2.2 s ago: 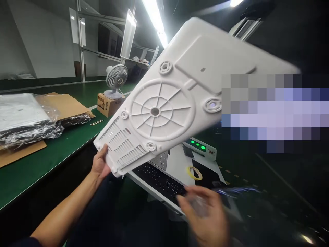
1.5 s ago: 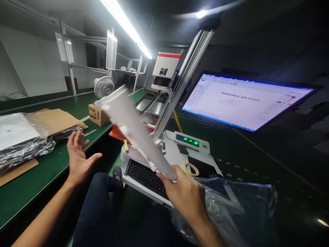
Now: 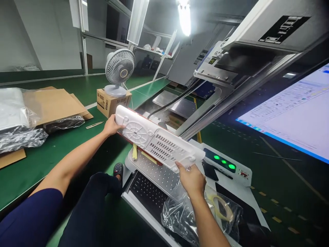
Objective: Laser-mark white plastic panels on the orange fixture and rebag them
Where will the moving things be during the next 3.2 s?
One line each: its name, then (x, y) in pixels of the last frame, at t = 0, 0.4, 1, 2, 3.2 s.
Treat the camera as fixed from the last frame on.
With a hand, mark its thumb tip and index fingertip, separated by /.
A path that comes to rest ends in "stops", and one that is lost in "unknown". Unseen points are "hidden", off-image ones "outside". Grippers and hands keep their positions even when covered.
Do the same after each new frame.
white plastic vented panel: (156, 141) (153, 138) (152, 138) (149, 136) (149, 135)
clear plastic bag: (193, 216) (184, 210) (185, 208) (185, 208) (182, 205)
right hand: (177, 162)/(184, 164) (173, 158)/(179, 161) (174, 159)/(178, 161) (175, 159)/(177, 160) (174, 157)/(177, 158)

